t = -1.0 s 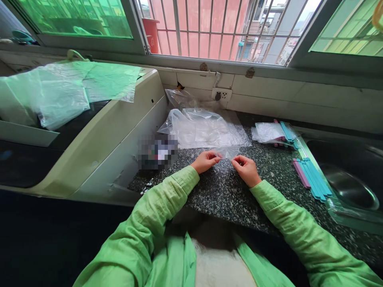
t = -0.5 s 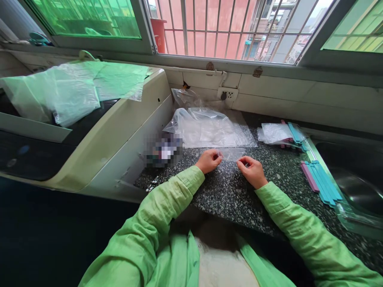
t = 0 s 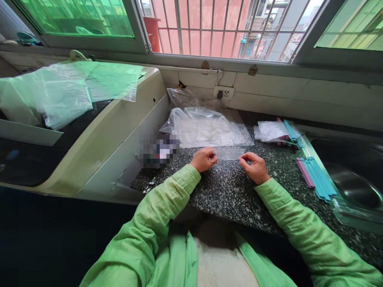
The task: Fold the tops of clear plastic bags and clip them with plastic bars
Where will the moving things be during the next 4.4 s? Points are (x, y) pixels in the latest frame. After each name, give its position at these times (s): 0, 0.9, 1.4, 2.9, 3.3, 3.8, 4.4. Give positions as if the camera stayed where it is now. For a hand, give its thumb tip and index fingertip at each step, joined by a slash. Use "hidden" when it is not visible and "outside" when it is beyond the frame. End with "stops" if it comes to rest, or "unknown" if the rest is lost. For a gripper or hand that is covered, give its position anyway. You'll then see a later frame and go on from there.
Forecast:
small clear plastic bag: (229, 153) (234, 166) (233, 171) (224, 168) (224, 164) (222, 155) (223, 155)
left hand: (214, 157)/(214, 160) (220, 154)/(222, 158) (227, 163)/(225, 165) (222, 156)/(216, 158) (219, 152)/(213, 155) (214, 145)/(210, 149) (215, 146)/(211, 149)

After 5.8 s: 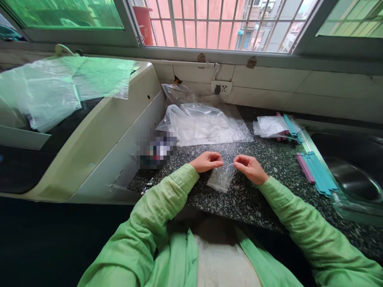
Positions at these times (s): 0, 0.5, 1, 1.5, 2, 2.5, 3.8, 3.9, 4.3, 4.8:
small clear plastic bag: (221, 175) (224, 175) (230, 175) (235, 174) (234, 178) (234, 176) (233, 174) (231, 172) (231, 169) (232, 172)
right hand: (233, 163)/(236, 167) (235, 161)/(238, 165) (236, 160)/(239, 163) (238, 157)/(240, 160) (234, 160)/(236, 163) (234, 158)/(235, 162) (232, 159)/(233, 161) (233, 159)/(234, 161) (235, 157)/(237, 161) (233, 160)/(235, 164)

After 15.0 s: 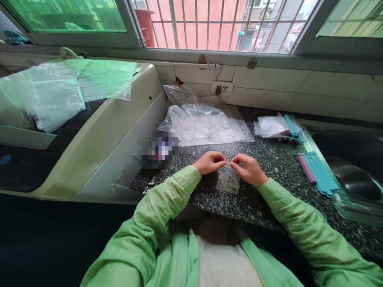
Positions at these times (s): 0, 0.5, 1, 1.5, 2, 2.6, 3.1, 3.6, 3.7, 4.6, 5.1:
small clear plastic bag: (229, 177) (227, 177) (227, 175) (227, 175) (227, 176) (224, 173) (225, 173) (226, 173) (230, 175) (223, 173) (222, 172)

